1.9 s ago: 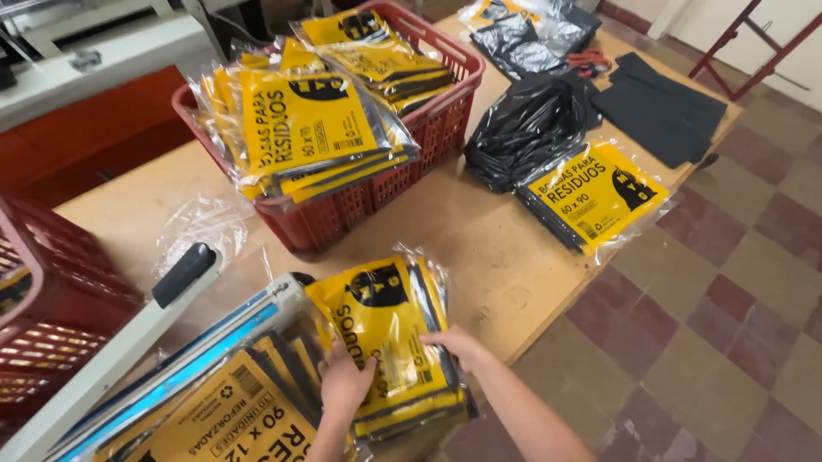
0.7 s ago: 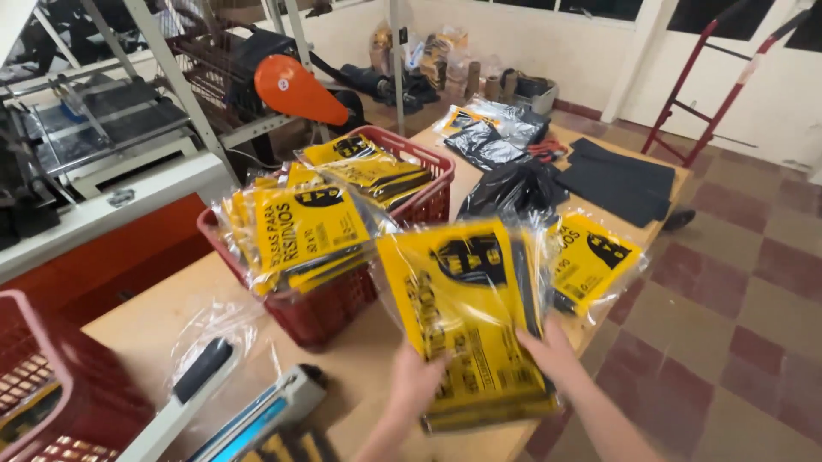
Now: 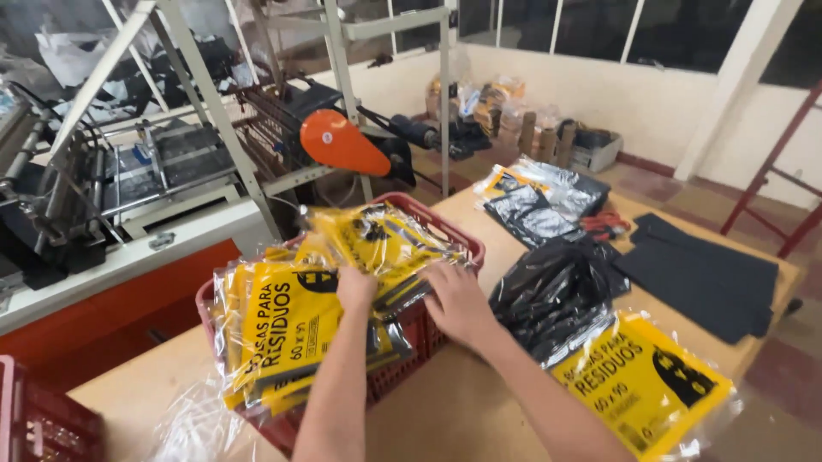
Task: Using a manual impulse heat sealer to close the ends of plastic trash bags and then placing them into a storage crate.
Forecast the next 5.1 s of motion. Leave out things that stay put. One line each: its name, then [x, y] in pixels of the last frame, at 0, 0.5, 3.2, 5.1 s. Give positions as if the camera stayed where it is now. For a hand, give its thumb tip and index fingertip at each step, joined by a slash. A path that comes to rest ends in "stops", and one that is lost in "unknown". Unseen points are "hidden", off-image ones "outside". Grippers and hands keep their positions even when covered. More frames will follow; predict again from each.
stack of yellow trash bag packs: [385, 250] [368, 245] stops
left hand: [377, 270]/[349, 266] [351, 408]/[341, 396] outside outside
right hand: [428, 297]/[421, 273] [385, 446]/[374, 441] [56, 452]/[101, 426] outside

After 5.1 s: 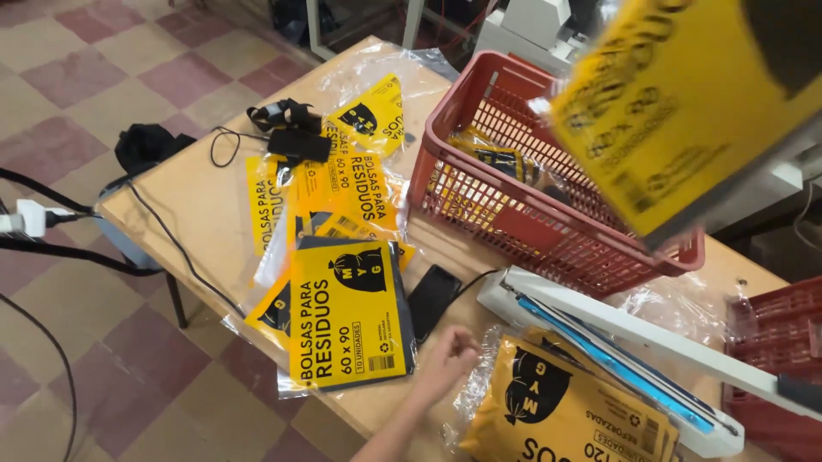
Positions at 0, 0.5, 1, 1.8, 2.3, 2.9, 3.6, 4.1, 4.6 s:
bunch of yellow trash bag packs: [694, 103] [334, 272] [338, 273] [331, 268] stops
yellow 60x90 trash bag pack: hidden hidden hidden [549, 360] [601, 453] [611, 438] [581, 419] [600, 423] [612, 421]
left hand: [475, 359]/[475, 341] [304, 327]/[301, 327] [318, 328]/[314, 338] [461, 300]/[447, 276] [531, 373]/[523, 377] [538, 336]/[530, 344] [535, 327]/[528, 326] [554, 347]/[540, 352] [575, 360]/[553, 356]
right hand: [788, 62]/[779, 83] [388, 189]/[379, 203] [404, 218]/[407, 213] [661, 342]/[693, 328] [653, 418]/[660, 413] [662, 403]/[661, 404] [662, 328]/[663, 346] [645, 335]/[653, 361] [639, 334]/[652, 362]

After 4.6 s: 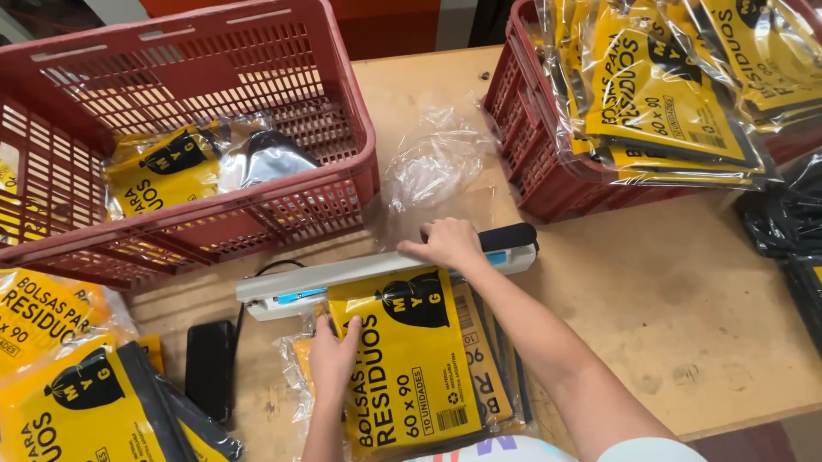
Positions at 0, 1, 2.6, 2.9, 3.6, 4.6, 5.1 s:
yellow 60x90 trash bag pack: [405, 359] [400, 363] [565, 337] [571, 346] stops
yellow 60x90 trash bag pack: [80, 411] [80, 411] [80, 411] [115, 419] [83, 391] [399, 360] [399, 369]
left hand: [359, 319]/[347, 324] [362, 351]/[350, 357] [136, 423]/[101, 439] [46, 443]/outside outside [321, 316]/[325, 319] [457, 395]/[442, 343]
right hand: [396, 243]/[433, 248] [391, 238]/[427, 249] [613, 306]/[621, 288] unknown

